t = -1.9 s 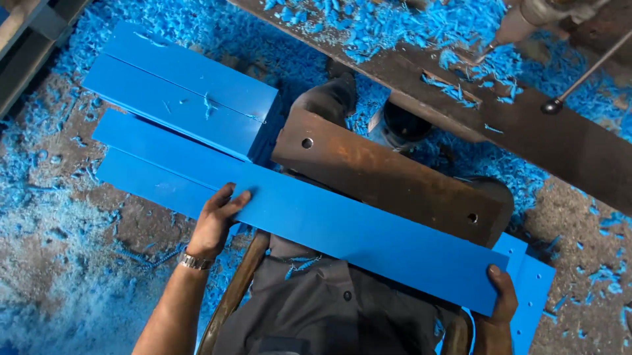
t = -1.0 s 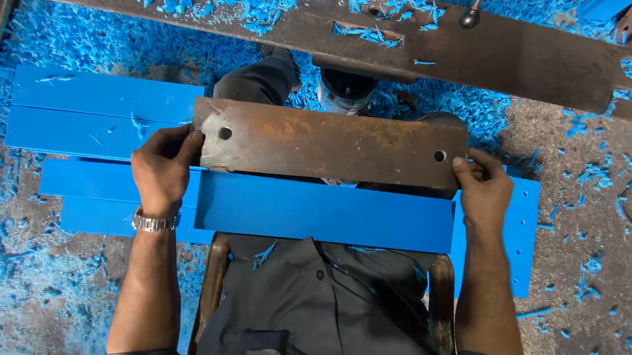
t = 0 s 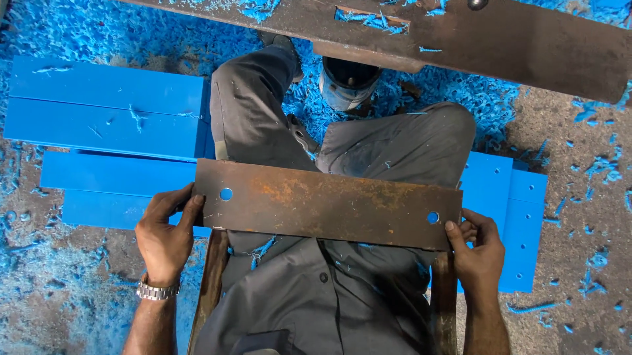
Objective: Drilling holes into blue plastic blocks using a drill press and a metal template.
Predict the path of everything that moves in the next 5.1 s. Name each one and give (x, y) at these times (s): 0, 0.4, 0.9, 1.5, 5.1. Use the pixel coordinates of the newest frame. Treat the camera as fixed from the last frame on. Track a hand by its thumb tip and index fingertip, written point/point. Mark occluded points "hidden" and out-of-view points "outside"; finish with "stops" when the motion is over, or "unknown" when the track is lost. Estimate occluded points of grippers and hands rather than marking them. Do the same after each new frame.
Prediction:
rusty metal template with two holes: (328, 205) (329, 204) (343, 189) (273, 101) (297, 47)
left hand: (200, 199)/(190, 185) (216, 192)/(199, 168) (319, 225)/(355, 165) (264, 143)/(270, 71) (300, 75)/outside
right hand: (448, 224)/(464, 213) (459, 223)/(469, 219) (453, 206)/(449, 207) (424, 66)/(441, 52) unknown

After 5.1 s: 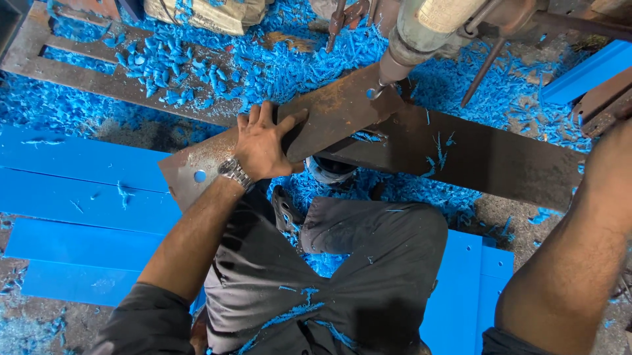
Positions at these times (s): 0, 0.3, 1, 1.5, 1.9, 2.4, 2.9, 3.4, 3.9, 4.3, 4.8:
rusty metal template with two holes: (294, 135) (297, 137) (271, 142) stops
left hand: (297, 172)/(304, 111) (305, 175)/(305, 115) (344, 153)/(342, 97) (345, 154)/(345, 98) (344, 156)/(348, 98) stops

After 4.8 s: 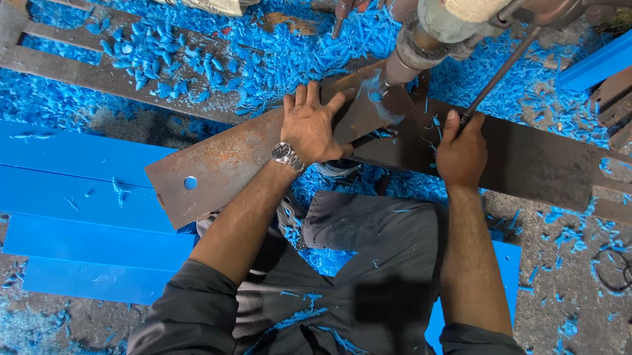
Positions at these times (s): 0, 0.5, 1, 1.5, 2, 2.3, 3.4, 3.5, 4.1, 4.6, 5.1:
spoked drill press feed handle: (530, 39) (535, 35) (544, 19) (555, 11) (553, 22) (547, 22) (547, 5) (547, 2) (555, 7) (545, 10) (552, 3)
left hand: (348, 154)/(351, 90) (349, 153)/(352, 92) (347, 153)/(349, 92) (347, 150)/(349, 88) (349, 152)/(351, 88) (348, 150)/(345, 89) (345, 152)/(339, 95) (345, 153)/(338, 96) (343, 155)/(340, 94) (347, 154)/(343, 95) (348, 154)/(346, 95)
right hand: (452, 114)/(468, 114) (451, 98)/(468, 101) (453, 80)/(475, 81) (459, 68)/(493, 51) (449, 52)/(462, 43) (471, 19)/(485, 7) (509, 61)/(505, 90) (512, 65)/(508, 96) (510, 70)/(506, 96) (511, 69)/(500, 87) (506, 59)/(494, 74)

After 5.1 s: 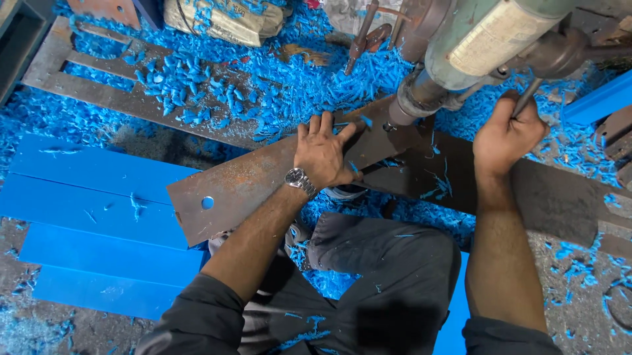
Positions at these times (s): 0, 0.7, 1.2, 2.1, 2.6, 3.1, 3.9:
rusty metal template with two holes: (283, 167) (282, 163) (286, 165) (279, 189) (251, 244) (257, 244) (401, 283)
long blue plastic block: hidden hidden hidden hidden (257, 217) (269, 214) (443, 244)
spoked drill press feed handle: (553, 59) (551, 56) (555, 54) (556, 69) (531, 123) stops
left hand: (357, 178)/(357, 123) (356, 177)/(358, 120) (357, 177)/(355, 122) (345, 210)/(351, 156) (337, 275)/(362, 259) (342, 292)/(361, 284) (324, 288)/(373, 303)
right hand: (512, 94)/(501, 107) (508, 81)/(496, 107) outside (558, 77)/(554, 75) (348, 250)/(356, 226) (286, 278)/(306, 243) (429, 313)/(450, 279)

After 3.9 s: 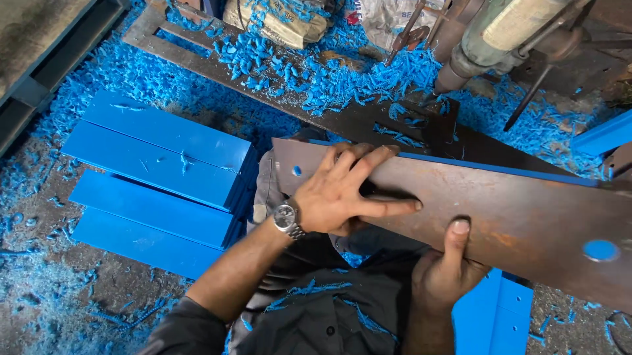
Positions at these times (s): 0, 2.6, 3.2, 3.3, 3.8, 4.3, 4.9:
rusty metal template with two holes: (434, 202) (314, 133) (314, 132) (315, 132) (313, 130) (309, 130) (313, 133)
spoked drill press feed handle: (546, 69) (560, 43) (556, 37) (551, 38) (555, 40) (560, 38) (552, 47)
left hand: (363, 213)/(415, 204) (374, 152)/(381, 104) (373, 152)/(378, 106) (375, 151)/(379, 104) (373, 151)/(377, 104) (368, 150)/(374, 104) (375, 155)/(376, 103)
right hand: (457, 226)/(474, 208) outside (527, 153)/(543, 141) (519, 153)/(534, 140) (515, 156)/(524, 143) (551, 148)/(547, 142) (503, 156)/(498, 150)

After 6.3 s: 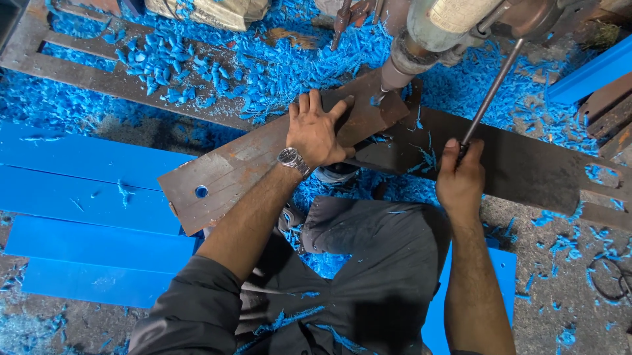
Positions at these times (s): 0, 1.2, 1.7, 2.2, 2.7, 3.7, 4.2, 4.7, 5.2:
spoked drill press feed handle: (517, 45) (516, 38) (529, 28) (548, 24) (547, 36) (533, 16) (529, 25) stops
right hand: (452, 141)/(460, 146) (442, 111)/(459, 114) (446, 86)/(468, 88) (451, 70)/(485, 60) (445, 60)/(451, 55) (538, 47)/(516, 71) (508, 68)/(507, 102) (501, 71)/(499, 93) (499, 64)/(493, 84)

